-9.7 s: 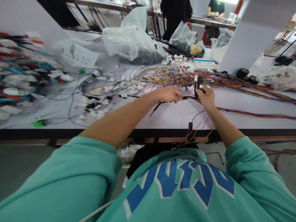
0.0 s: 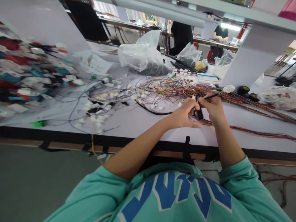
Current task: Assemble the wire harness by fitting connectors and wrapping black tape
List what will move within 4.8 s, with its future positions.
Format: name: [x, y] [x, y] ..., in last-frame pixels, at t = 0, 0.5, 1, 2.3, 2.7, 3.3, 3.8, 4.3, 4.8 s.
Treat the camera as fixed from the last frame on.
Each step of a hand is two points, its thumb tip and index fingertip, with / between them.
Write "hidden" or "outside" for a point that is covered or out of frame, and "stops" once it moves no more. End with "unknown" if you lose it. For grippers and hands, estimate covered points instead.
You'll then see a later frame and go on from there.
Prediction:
wire harness with black-taped branches and white connectors: [199, 105] [190, 106] [180, 106] [183, 107] [181, 106] [186, 112] [187, 116] [187, 114] [188, 113]
black tape roll: [199, 113] hidden hidden [180, 118] [183, 119] [194, 124] [196, 120] [185, 114] [185, 121]
left hand: [204, 121]/[197, 109] [191, 99]/[185, 104] [181, 99]/[179, 101] [179, 93]/[177, 96] [183, 104]/[184, 109] [187, 108]/[186, 112] [184, 105]/[182, 111] [182, 103]/[183, 108] [190, 110]/[189, 115]
right hand: [197, 98]/[202, 102] [190, 102]/[189, 100] [178, 103]/[175, 102] [183, 109]/[187, 118] [186, 116]/[179, 114] [187, 111]/[186, 112] [192, 127]/[189, 123] [190, 114]/[188, 118] [192, 121]/[187, 118]

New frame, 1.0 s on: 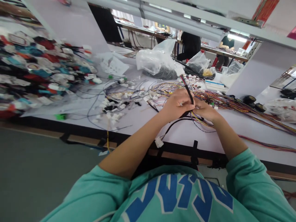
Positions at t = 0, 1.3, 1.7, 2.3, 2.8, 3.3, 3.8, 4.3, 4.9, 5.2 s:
wire harness with black-taped branches and white connectors: [192, 111] [194, 113] [192, 112] [196, 118] [198, 121] [197, 119] [198, 118] [200, 118] [202, 117] [209, 119]
black tape roll: hidden [190, 122] [193, 124] [203, 129] [205, 126] [195, 119] [195, 126] [203, 118] hidden hidden
left hand: [195, 105]/[193, 107] [193, 100]/[190, 102] [194, 110]/[194, 114] [199, 114]/[197, 118] [196, 111]/[193, 116] [194, 108]/[193, 113] [200, 115]/[199, 120] [202, 116]/[199, 121] [202, 117]/[200, 122] [210, 121]/[208, 123]
right hand: [190, 108]/[186, 107] [195, 114]/[196, 123] [196, 121]/[189, 119] [197, 116]/[196, 117] [201, 132]/[199, 128] [201, 120]/[197, 123] [201, 126]/[196, 123] [204, 119]/[200, 117] [203, 116]/[203, 118] [216, 117]/[217, 120]

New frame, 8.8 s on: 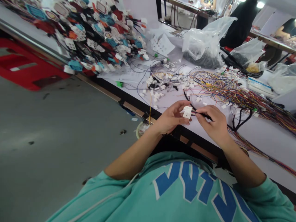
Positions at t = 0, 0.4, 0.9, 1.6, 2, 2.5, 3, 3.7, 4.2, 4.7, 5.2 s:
wire harness with black-taped branches and white connectors: [224, 126] [225, 127] [225, 127] [226, 129] [234, 129] [240, 135] [242, 135] [242, 128] [239, 127] [238, 129] [242, 129]
black tape roll: [243, 154] [243, 154] [243, 154] [243, 154] [243, 154] [243, 154] [243, 154] [243, 154] [243, 154] [244, 149] [255, 134]
left hand: [191, 122]/[190, 105] [192, 125]/[191, 108] [192, 123]/[191, 110] [194, 117]/[196, 109] [204, 112]/[202, 99] [206, 112]/[205, 110] [229, 102]/[227, 92] [256, 120]/[252, 125] [247, 115]/[249, 121] [247, 116]/[250, 122] unknown
right hand: [197, 114]/[194, 116] [198, 118]/[195, 121] [198, 119]/[196, 123] [197, 121]/[195, 117] [205, 114]/[205, 121] [209, 118]/[209, 125] [248, 93]/[242, 105] [295, 91]/[285, 93] [267, 128]/[263, 129] [247, 155]/[242, 151] [260, 130]/[257, 129]

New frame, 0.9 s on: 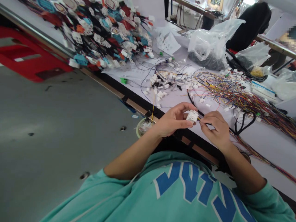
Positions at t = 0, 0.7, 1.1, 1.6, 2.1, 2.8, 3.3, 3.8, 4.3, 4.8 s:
wire harness with black-taped branches and white connectors: [229, 131] [230, 132] [239, 134] [244, 140] [246, 139] [245, 132] [241, 131] [240, 133] [244, 133] [249, 133]
black tape roll: [245, 158] [245, 158] [245, 158] [245, 158] [245, 158] [245, 158] [245, 158] [246, 153] [257, 139] [256, 136]
left hand: [196, 125]/[195, 111] [199, 119]/[200, 111] [209, 114]/[207, 101] [212, 114]/[210, 112] [235, 105]/[233, 96] [260, 125]/[255, 130] [250, 120]/[252, 126] [250, 120]/[253, 127] unknown
right hand: [201, 121]/[200, 125] [201, 122]/[198, 119] [209, 116]/[209, 123] [214, 120]/[213, 127] [255, 98]/[247, 109] outside/[290, 99] [271, 133]/[266, 135] [248, 160]/[244, 156] [263, 136]/[260, 134] [256, 130]/[252, 123]

